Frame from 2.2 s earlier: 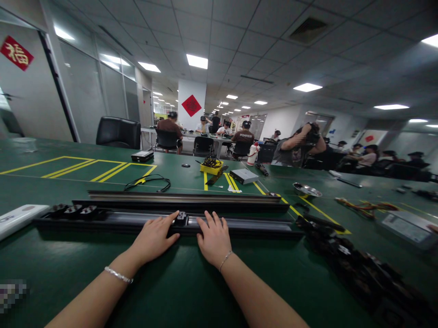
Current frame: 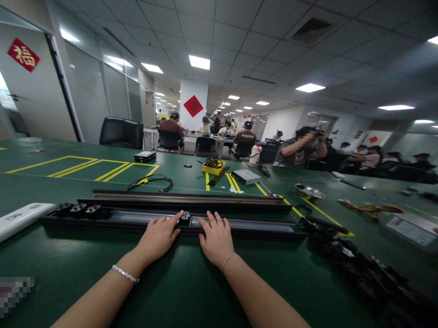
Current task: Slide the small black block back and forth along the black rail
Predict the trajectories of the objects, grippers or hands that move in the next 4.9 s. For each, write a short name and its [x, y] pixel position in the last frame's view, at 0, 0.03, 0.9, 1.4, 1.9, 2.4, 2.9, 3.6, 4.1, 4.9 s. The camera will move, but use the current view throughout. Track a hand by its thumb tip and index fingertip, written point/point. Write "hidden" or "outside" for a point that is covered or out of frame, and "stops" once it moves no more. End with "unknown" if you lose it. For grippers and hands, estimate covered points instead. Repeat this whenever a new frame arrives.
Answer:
left hand: [178, 228]/[182, 211] [178, 228]/[182, 211] [181, 235]/[183, 211] [181, 235]/[184, 211] [180, 235]/[185, 212] [180, 236]/[185, 212] [179, 233]/[185, 216] [178, 234]/[186, 218] [178, 234]/[187, 218] [179, 237]/[187, 219]

